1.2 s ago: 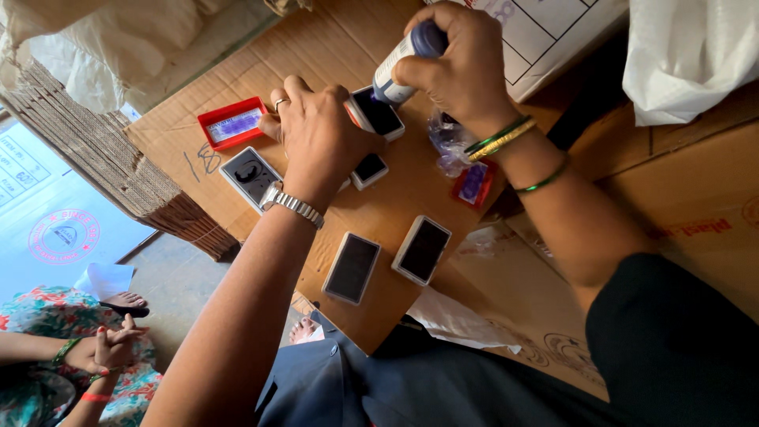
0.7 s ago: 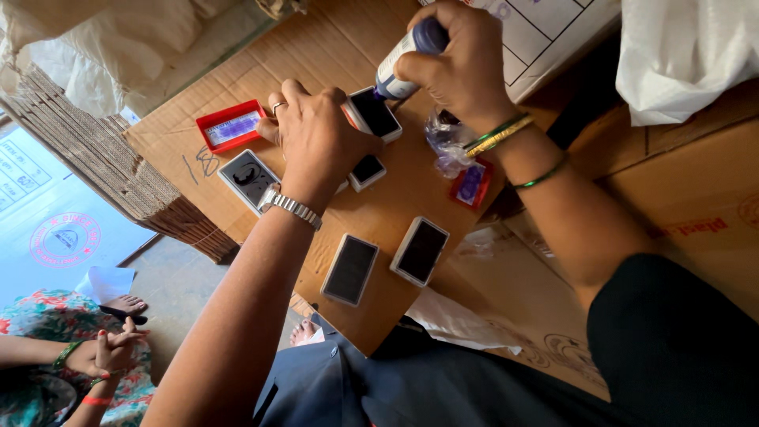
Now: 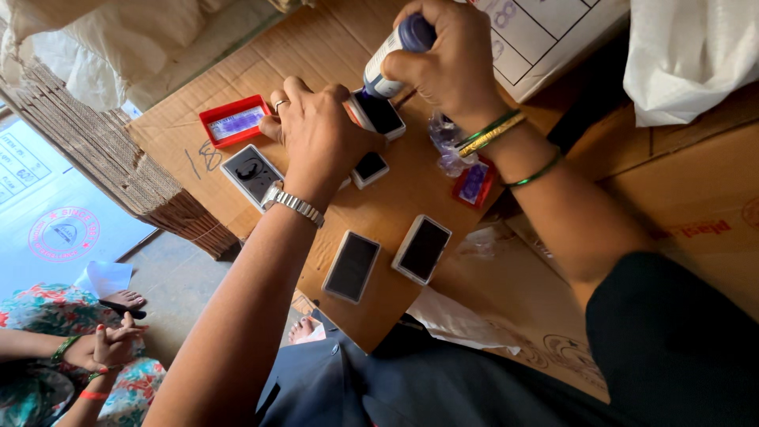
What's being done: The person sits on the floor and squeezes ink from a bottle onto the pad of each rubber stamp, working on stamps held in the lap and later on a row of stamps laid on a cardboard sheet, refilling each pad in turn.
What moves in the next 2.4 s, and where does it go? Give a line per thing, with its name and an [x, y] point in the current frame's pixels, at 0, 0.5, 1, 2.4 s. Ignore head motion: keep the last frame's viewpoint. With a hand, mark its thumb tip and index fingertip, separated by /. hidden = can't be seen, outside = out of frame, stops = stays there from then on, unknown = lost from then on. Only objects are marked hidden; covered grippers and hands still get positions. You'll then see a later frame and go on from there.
white ink bottle with blue ends: [397, 56] [404, 68] [423, 70] [429, 79]
right hand: [390, 61]/[400, 33] [397, 70]/[407, 47] [414, 75]/[425, 52] [421, 84]/[431, 62]

